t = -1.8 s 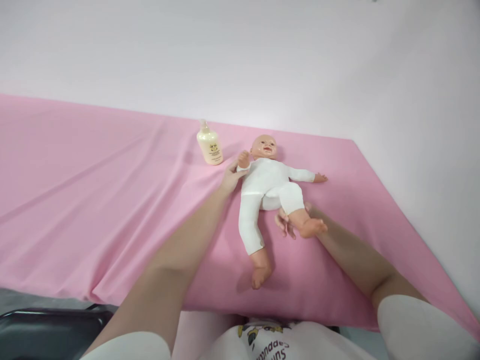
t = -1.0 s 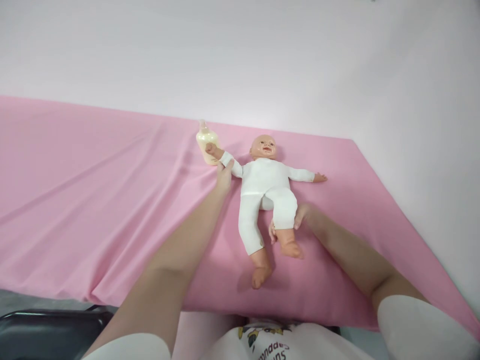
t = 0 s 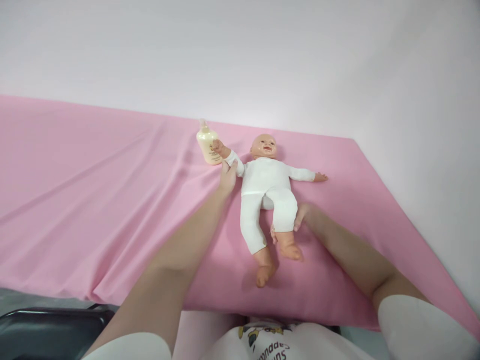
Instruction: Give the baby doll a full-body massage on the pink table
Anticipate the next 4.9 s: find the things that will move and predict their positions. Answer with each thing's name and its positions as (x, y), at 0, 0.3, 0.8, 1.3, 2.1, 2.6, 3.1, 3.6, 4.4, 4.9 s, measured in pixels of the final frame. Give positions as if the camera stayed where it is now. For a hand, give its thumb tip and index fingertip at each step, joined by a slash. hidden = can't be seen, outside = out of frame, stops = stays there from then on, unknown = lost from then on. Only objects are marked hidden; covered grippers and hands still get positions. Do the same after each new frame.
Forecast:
left hand: (236, 159)/(233, 158) (254, 172)/(251, 162) (247, 164)/(242, 157) (256, 173)/(252, 163) (256, 173)/(255, 163) (254, 172)/(253, 161) (254, 171)/(253, 162) (256, 174)/(257, 165) (252, 168)/(250, 161) (255, 175)/(258, 168)
right hand: (290, 223)/(281, 226) (299, 205)/(279, 214) unknown

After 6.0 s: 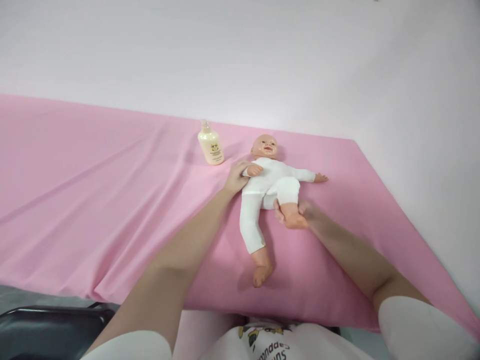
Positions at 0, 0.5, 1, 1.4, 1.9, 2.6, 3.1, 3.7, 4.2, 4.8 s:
left hand: (251, 174)/(253, 167) (244, 165)/(240, 159) (250, 172)/(254, 167) (250, 167)/(247, 159) (247, 163)/(243, 156) (241, 159)/(238, 158) (252, 172)/(255, 164) (241, 160)/(236, 154) (252, 175)/(259, 167) (238, 161)/(234, 158)
right hand: (297, 211)/(274, 206) (293, 239)/(271, 237) (295, 205)/(278, 206) (298, 231)/(280, 236) (303, 233)/(284, 238) (287, 239)/(271, 237) (305, 194)/(286, 203) (288, 239)/(276, 238) (301, 186)/(287, 195) (293, 233)/(281, 234)

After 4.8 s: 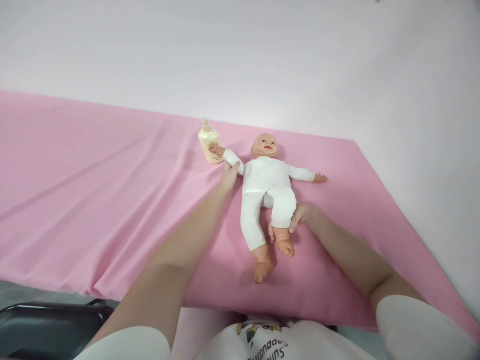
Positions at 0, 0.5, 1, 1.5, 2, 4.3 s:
left hand: (238, 161)/(234, 157) (256, 175)/(258, 166) (233, 157)/(230, 151) (261, 180)/(260, 168) (240, 159)/(238, 157) (226, 155)/(229, 155)
right hand: (292, 233)/(280, 233) (290, 180)/(281, 192) (291, 230)/(281, 232) (291, 173)/(287, 193) (288, 228)/(278, 232) (297, 219)/(279, 226)

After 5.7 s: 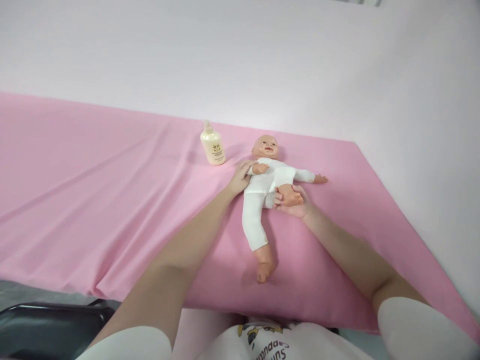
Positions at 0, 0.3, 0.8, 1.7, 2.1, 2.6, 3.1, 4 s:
left hand: (253, 173)/(257, 164) (242, 163)/(236, 156) (251, 168)/(248, 161) (238, 158)/(234, 160) (257, 175)/(257, 165) (235, 159)/(232, 158) (252, 175)/(259, 167) (250, 172)/(254, 165)
right hand: (291, 187)/(277, 191) (291, 229)/(274, 230) (304, 211)/(285, 217) (290, 243)/(269, 241) (292, 186)/(279, 193) (285, 239)/(269, 242) (297, 178)/(288, 191) unknown

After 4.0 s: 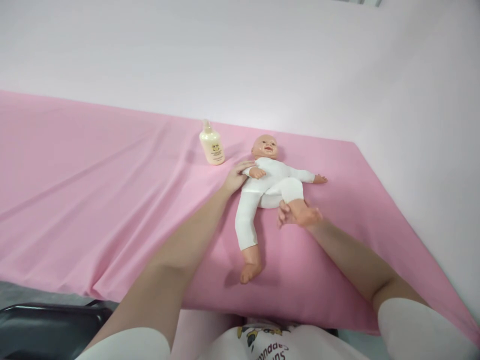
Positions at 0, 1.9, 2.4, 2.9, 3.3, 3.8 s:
left hand: (249, 172)/(253, 165) (248, 166)/(246, 159) (236, 160)/(232, 159) (242, 159)/(243, 161) (260, 178)/(258, 167) unknown

